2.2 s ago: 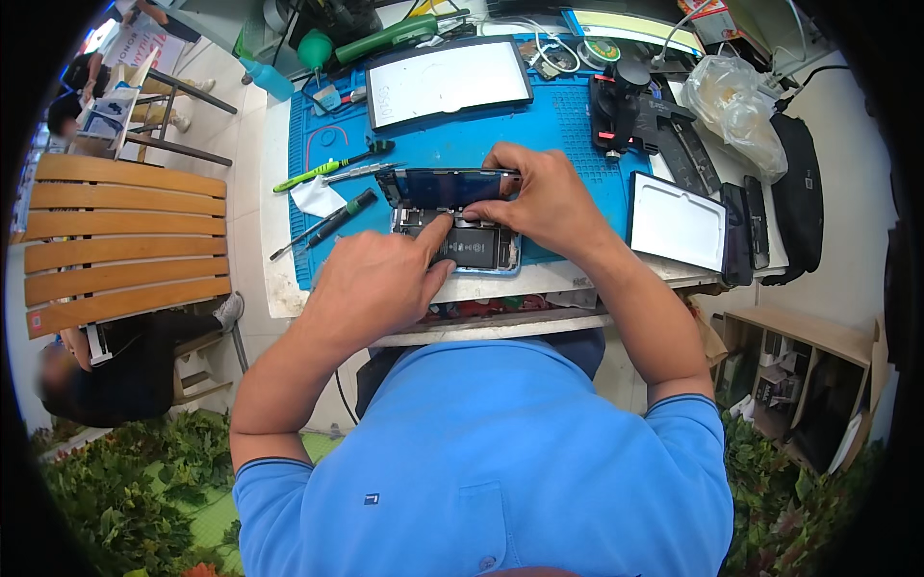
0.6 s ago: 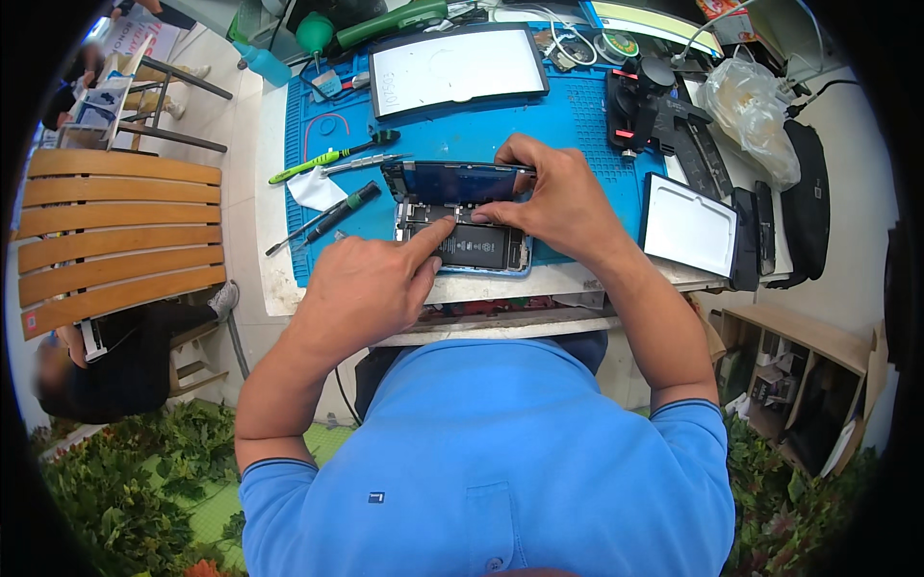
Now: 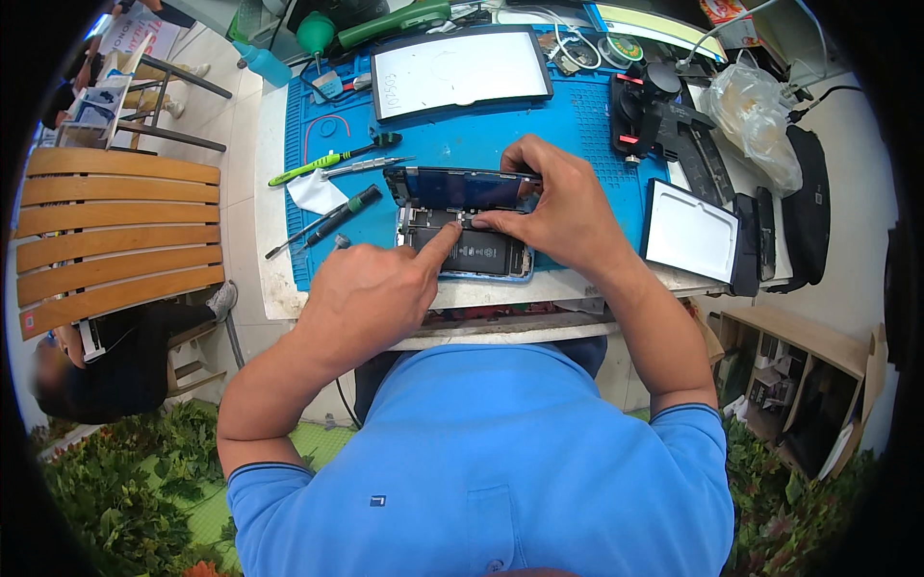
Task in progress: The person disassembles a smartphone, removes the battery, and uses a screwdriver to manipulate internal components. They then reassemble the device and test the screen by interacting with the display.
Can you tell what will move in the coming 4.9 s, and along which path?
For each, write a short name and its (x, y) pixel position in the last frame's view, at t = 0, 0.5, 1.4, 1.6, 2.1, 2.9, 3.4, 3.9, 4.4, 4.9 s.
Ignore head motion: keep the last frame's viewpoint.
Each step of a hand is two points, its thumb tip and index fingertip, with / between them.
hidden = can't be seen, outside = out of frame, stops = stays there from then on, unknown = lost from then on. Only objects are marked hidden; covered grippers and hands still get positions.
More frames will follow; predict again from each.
large white tray with black rim: (461, 74) (461, 74) (461, 74) (461, 74) (461, 74) (461, 74) (461, 74) (460, 77) (458, 41) outside
left hand: (426, 271)/(447, 231) (428, 271)/(446, 232) (425, 264)/(448, 222) (419, 269)/(441, 221) (422, 270)/(443, 222) (343, 119)/(341, 106) (373, 87)/(354, 103) (387, 88)/(367, 107) (373, 54)/(352, 74) (347, 14)/(324, 37)
right hand: (484, 219)/(509, 174) (484, 218)/(508, 174) (482, 221)/(501, 177) (481, 218)/(501, 174) (483, 222)/(501, 181) (507, 224)/(496, 202) (516, 234)/(499, 215) (517, 241)/(497, 219) (517, 240)/(498, 217) (521, 235)/(499, 210)

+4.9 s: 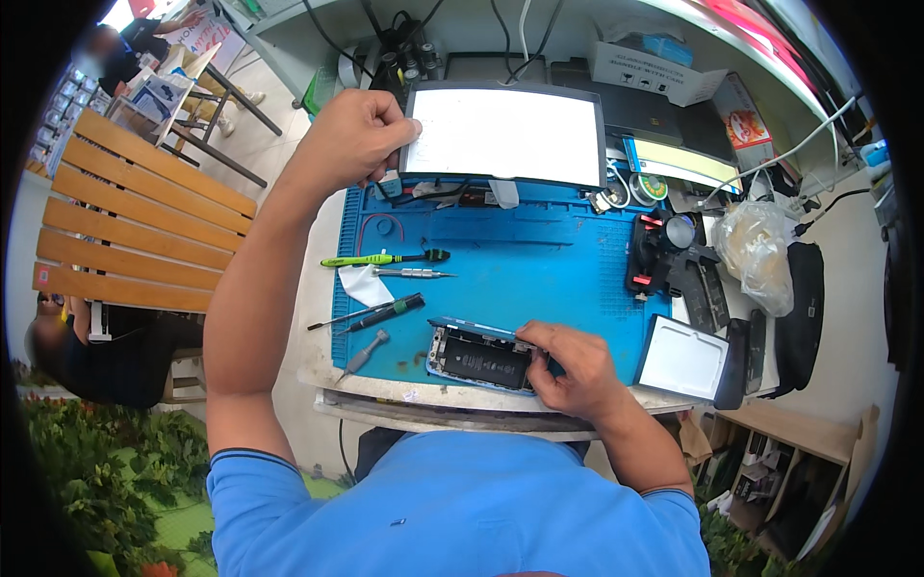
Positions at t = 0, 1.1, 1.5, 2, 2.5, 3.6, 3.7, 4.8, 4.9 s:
smartphone with opening screen: (481, 356) (480, 356) (481, 356) (481, 357) (483, 357) (493, 339) (492, 338) (486, 356) (486, 350)
large white tray with black rim: (502, 134) (521, 222) (531, 238) (526, 220) (522, 213) (521, 198) stops
left hand: (421, 124)/(397, 141) (449, 210)/(427, 224) (457, 223)/(436, 236) (454, 212)/(432, 226) (454, 207)/(434, 220) (354, 315)/(346, 311) (355, 327)/(347, 320) (372, 372)/(365, 356) (367, 367)/(359, 352)
right hand: (538, 353)/(523, 333) (540, 363)/(521, 342) (539, 365)/(522, 345) (538, 365)/(522, 345) (537, 364)/(522, 343) (549, 323)/(542, 290) (548, 323)/(541, 291) (547, 371)/(535, 351) (547, 383)/(530, 362)

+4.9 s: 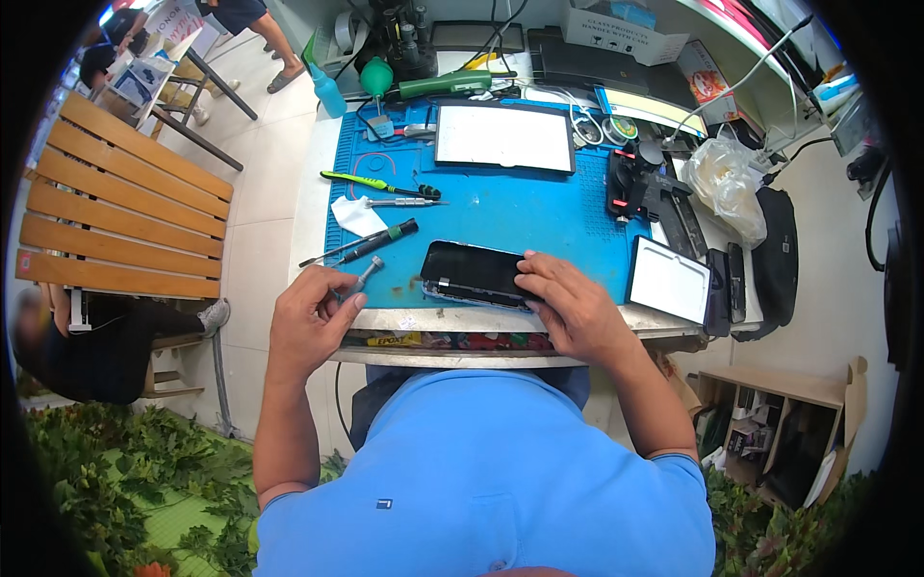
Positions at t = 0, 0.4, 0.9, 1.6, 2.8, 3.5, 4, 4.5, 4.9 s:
smartphone with opening screen: (478, 274) (480, 277) (471, 280) (547, 293) stops
bunch of screwdrivers and repair tools: (383, 209) (383, 209) (383, 209) (388, 203) (366, 236) (350, 203) (342, 252) (361, 300) (335, 208)
left hand: (359, 301)/(351, 285) (359, 291)/(352, 273) (342, 279)/(337, 261) (383, 199)/(391, 187) (363, 247)/(365, 224) (360, 217)/(359, 218) (349, 267)/(349, 263) (358, 315)/(353, 288) (351, 207)/(354, 225)
right hand: (539, 306)/(523, 280) (522, 321)/(513, 290) (513, 315)/(501, 264) (576, 341)/(579, 271) stops

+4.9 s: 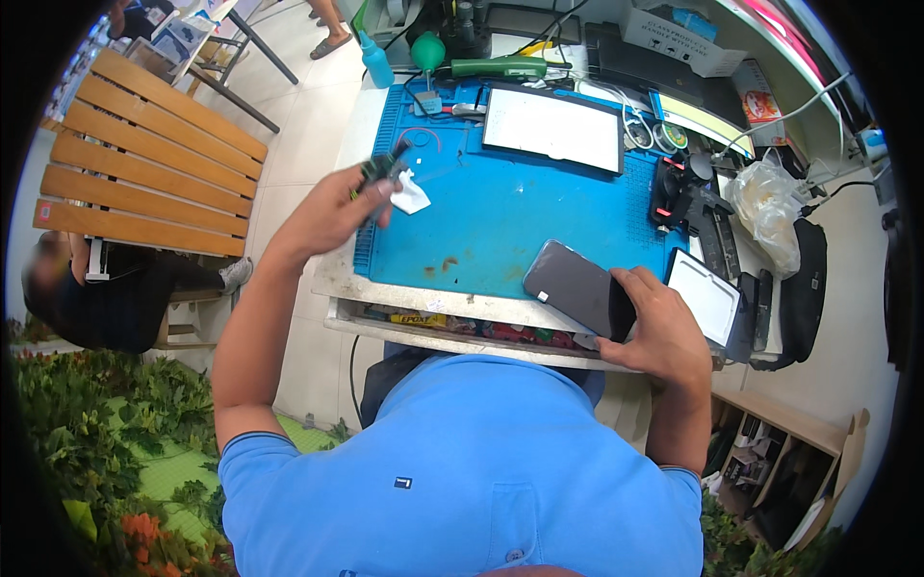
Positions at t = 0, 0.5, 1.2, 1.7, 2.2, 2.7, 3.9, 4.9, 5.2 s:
bunch of screwdrivers and repair tools: (375, 180) (372, 113) (428, 131) (436, 146) (412, 113) (623, 32) (578, 20) (582, 21) (593, 39)
left hand: (391, 180)/(392, 199) (366, 84)/(397, 93) (435, 120)/(444, 135) (444, 122)/(468, 120) (431, 91)/(439, 111) (601, 46)/(587, 43) (545, 33)/(538, 20) (553, 41)/(545, 20) (556, 53)/(568, 33)

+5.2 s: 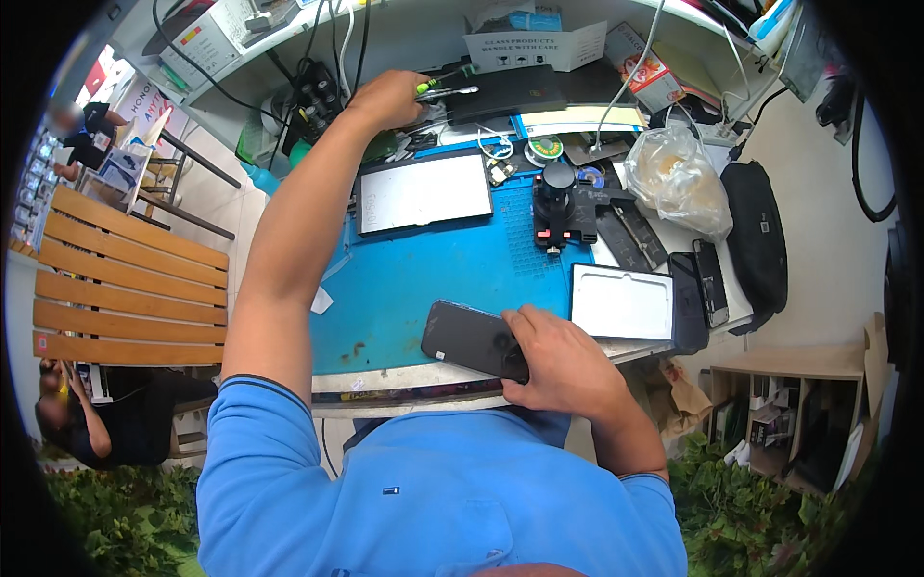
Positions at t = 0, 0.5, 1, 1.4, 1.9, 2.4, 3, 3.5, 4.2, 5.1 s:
large white tray with black rim: (424, 192) (424, 192) (424, 192) (424, 192) (424, 192) (424, 192) (424, 192) (398, 170) (328, 178) (418, 232)
bunch of screwdrivers and repair tools: (437, 87) (474, 128) (367, 276) (304, 336) (277, 261) (302, 243) (312, 275) stops
small gray tray with black rim: hidden (483, 96) (401, 199) (319, 263) stops
left hand: (420, 111)/(429, 84) (445, 134)/(462, 120) (332, 261)/(359, 253) (279, 316)/(290, 316) (294, 270)/(299, 261) (310, 262)/(290, 228) (369, 228)/(367, 206) (340, 221)/(341, 210) (285, 244)/(287, 236) (361, 294)/(378, 278)

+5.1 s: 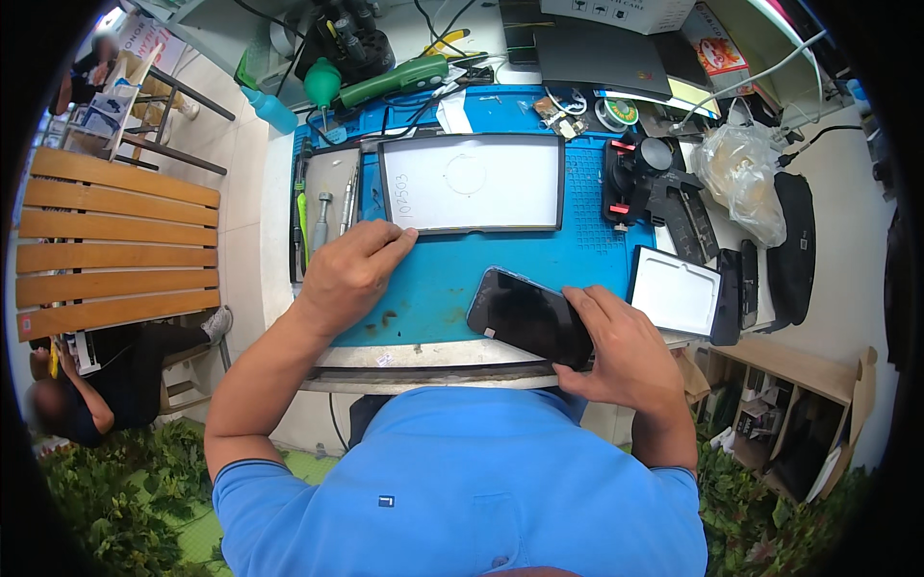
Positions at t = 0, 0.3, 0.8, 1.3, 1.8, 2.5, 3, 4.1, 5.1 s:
smartphone with opening screen: (531, 317) (532, 318) (532, 317) (533, 316) (534, 315) (535, 309) (518, 324) (492, 293) (491, 277)
left hand: (390, 249)/(413, 233) (386, 257)/(415, 237) (395, 244)/(404, 210) (391, 224)/(390, 187) (363, 212)/(371, 185) (337, 332)/(333, 296) (466, 334)/(513, 277) (447, 329)/(454, 259) (431, 269)/(429, 230)
right hand: (564, 368)/(571, 291) (566, 369)/(570, 292) (566, 368)/(572, 291) (567, 367)/(573, 293) (567, 367)/(573, 292) (569, 368)/(577, 292) (547, 378)/(561, 305) (528, 327)/(517, 253) (540, 251)/(542, 224)

